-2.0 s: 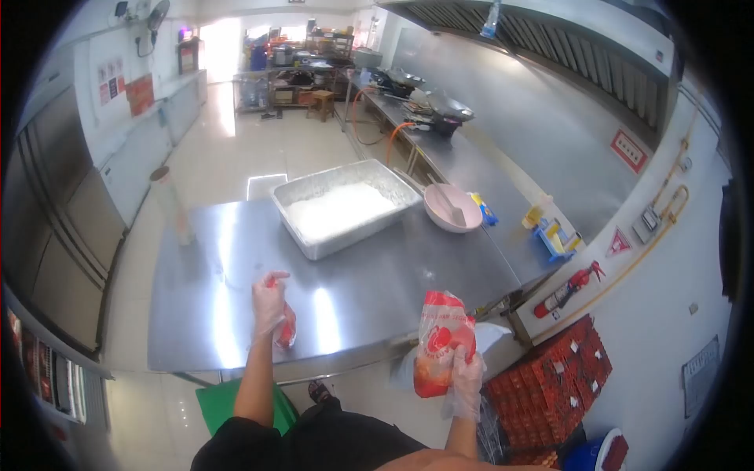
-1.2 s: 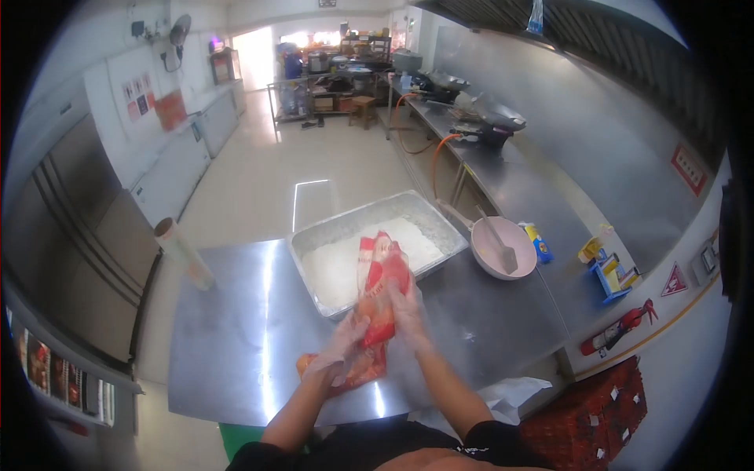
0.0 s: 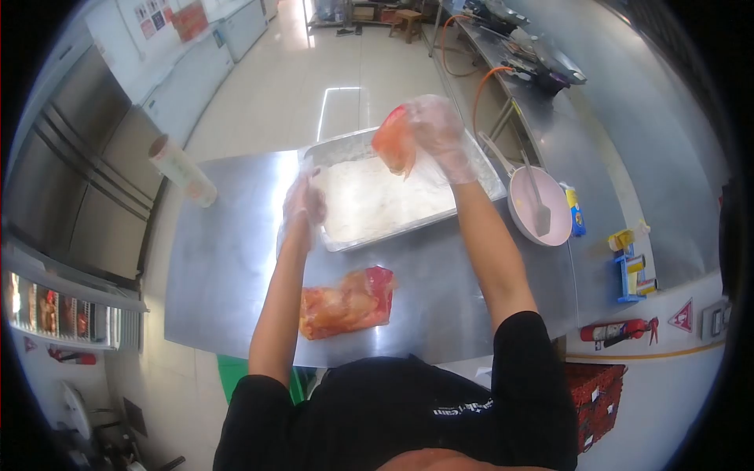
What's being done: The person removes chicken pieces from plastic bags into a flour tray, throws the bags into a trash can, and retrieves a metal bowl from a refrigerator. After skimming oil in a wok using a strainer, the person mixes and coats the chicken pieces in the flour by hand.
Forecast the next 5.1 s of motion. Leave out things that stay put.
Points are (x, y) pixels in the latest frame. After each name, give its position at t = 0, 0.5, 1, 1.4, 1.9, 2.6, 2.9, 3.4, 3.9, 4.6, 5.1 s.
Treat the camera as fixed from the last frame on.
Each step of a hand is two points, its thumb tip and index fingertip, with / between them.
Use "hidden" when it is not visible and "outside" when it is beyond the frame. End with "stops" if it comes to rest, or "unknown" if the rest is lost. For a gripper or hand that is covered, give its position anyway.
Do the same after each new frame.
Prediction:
red and clear plastic chicken bag: (396, 141) (399, 129) (465, 131) (488, 201) (476, 253) stops
red and clear plastic chicken bag: (346, 303) (346, 303) (343, 304) (340, 304) (364, 278) (383, 279) (362, 272) (365, 239) (371, 260) (360, 256) (373, 265)
left hand: (307, 170)/(322, 172) (341, 203)/(348, 209) (395, 282)/(386, 275) (390, 282)/(390, 287) (377, 256)/(375, 269) (389, 229)/(380, 245) (356, 204)/(354, 219) (307, 216)/(320, 211) (347, 256)/(351, 255) (293, 218)/(312, 222) (320, 215)/(340, 223)
right hand: (407, 110)/(409, 111) (427, 97)/(429, 101) (509, 133)/(500, 137) (518, 240)/(506, 238) (402, 318)/(408, 284) (387, 290)/(372, 280) (374, 288)/(364, 279) (408, 213)/(396, 215) (397, 258)/(395, 243) (337, 299)/(333, 281) (360, 284)/(360, 279)

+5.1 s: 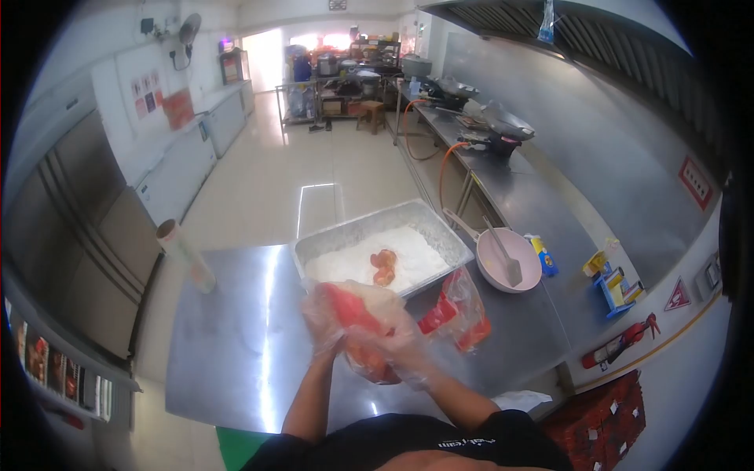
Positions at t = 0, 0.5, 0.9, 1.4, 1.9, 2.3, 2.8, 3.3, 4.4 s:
red and clear plastic chicken bag: (365, 326) (407, 352) (405, 340) (410, 328) (389, 285) (374, 273) (363, 256) (364, 244) (382, 235)
left hand: (320, 284)/(335, 290) (401, 345)/(402, 348) (375, 342)/(379, 342) (384, 327)/(383, 323) (346, 282)/(373, 276) (357, 273)/(378, 263) (358, 245)/(375, 239) (361, 231)/(375, 225) (382, 231)/(385, 224)
right hand: (357, 323)/(357, 324) (403, 342)/(401, 336) (449, 342)/(462, 343) (435, 335)/(429, 324) (386, 201)/(380, 222) (355, 237)/(358, 232) (366, 261)/(372, 230) (386, 240)/(381, 225) (411, 241)/(416, 232)

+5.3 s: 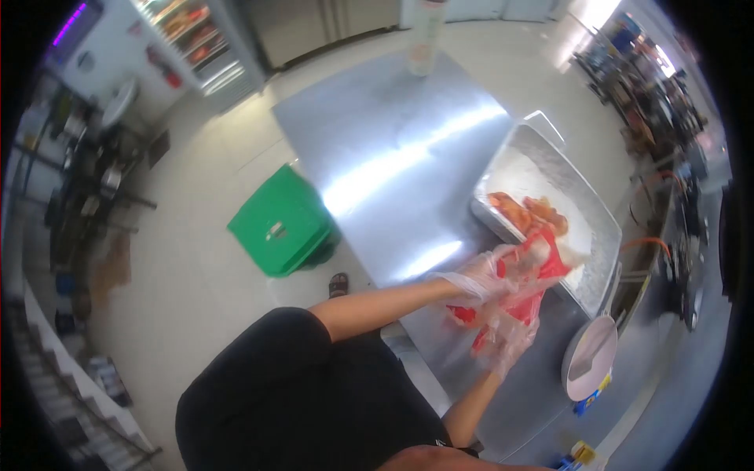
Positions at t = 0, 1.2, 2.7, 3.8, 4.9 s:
red and clear plastic chicken bag: (481, 324) (277, 245) hidden hidden hidden
red and clear plastic chicken bag: (530, 273) (285, 203) hidden hidden hidden
green trash can lid: (277, 224) (236, 220) (301, 54) stops
glass refrigerator door: (242, 41) (242, 41) (242, 41) outside outside
left hand: (520, 289)/(518, 249) (208, 230)/(196, 203) (154, 152)/(157, 152) (238, 19)/(239, 18) outside
right hand: (514, 321)/(513, 316) (272, 224)/(283, 212) (217, 149)/(223, 146) (305, 86)/(309, 90) (445, 52)/(448, 58)

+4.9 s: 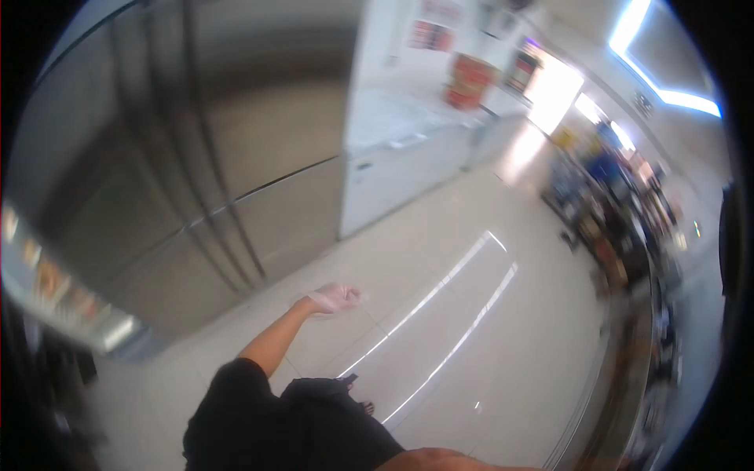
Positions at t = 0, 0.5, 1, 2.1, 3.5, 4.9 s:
stainless steel refrigerator door: (82, 141) (91, 179) (52, 293) (43, 360) (195, 185) (195, 185)
round metal bowl: hidden hidden (107, 194) (101, 205) (262, 245) (285, 289)
left hand: (351, 302)/(350, 296) (164, 172)/(170, 180) (149, 329)/(146, 325) (136, 438)/(129, 446) (205, 238)/(183, 245) (304, 315)/(326, 350)
right hand: (411, 442)/(414, 441) (446, 352)/(448, 353) (294, 250)/(294, 245) (121, 209)/(124, 209) (298, 237)/(291, 241) (268, 273)/(268, 287)

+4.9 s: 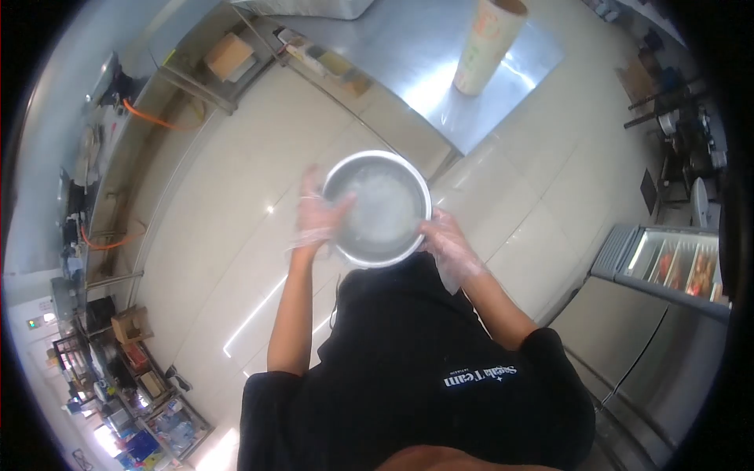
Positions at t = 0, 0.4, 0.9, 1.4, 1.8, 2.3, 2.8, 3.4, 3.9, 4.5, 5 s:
round metal bowl: (376, 208) (404, 171) (305, 147) (239, 72) (152, 78) (120, 75) stops
small mesh skimmer: hidden hidden hidden hidden (78, 146) (78, 146) (78, 146) (78, 146) (65, 154) (84, 65) (99, 66)
left hand: (350, 198)/(311, 169) (303, 232)/(289, 225) (268, 191)/(264, 184) (234, 187)/(234, 190) (204, 259)/(207, 260) (138, 236)/(140, 235) (84, 191)/(86, 194) (69, 198)/(72, 197) (70, 211)/(73, 209) (78, 185)/(80, 184) (85, 185)/(87, 186)
right hand: (415, 226)/(410, 213) (443, 202)/(443, 190) (352, 164)/(354, 151) (257, 63)/(260, 62) (147, 78)/(149, 79) (115, 155)/(118, 157) (80, 185)/(83, 184) (57, 178)/(58, 171) (68, 170)/(71, 172) (75, 72)/(79, 69) (93, 82)/(95, 79)

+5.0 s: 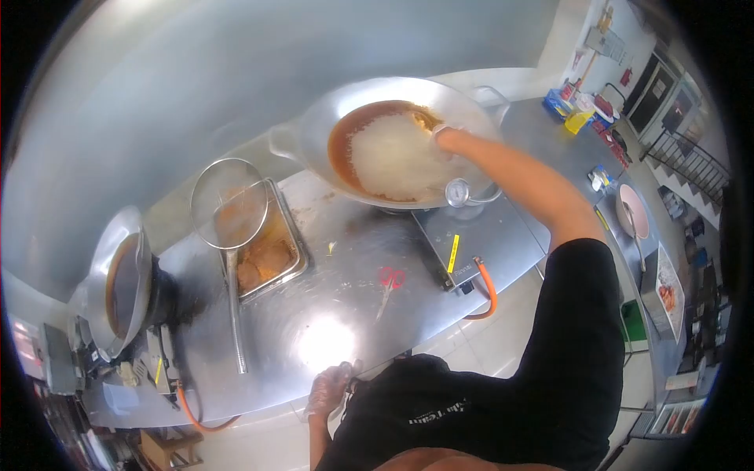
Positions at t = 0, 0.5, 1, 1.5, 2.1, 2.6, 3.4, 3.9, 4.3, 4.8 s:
small mesh skimmer: (422, 120) (348, 154) (409, 113) (382, 129) (345, 155) (393, 120) (392, 124) (350, 151) (339, 110) (232, 224)
left hand: (350, 374)/(345, 373) (334, 378)/(331, 375) (324, 385)/(326, 383) (313, 397)/(314, 399) (319, 407)/(323, 406) unknown
right hand: (442, 158)/(441, 151) (414, 188)/(434, 189) (479, 146)/(487, 145) (464, 158)/(467, 155) (398, 185)/(425, 187) (459, 150)/(472, 149) (412, 153)/(412, 150) (407, 181)/(416, 180) (391, 157)/(410, 158) (285, 273)/(285, 268)

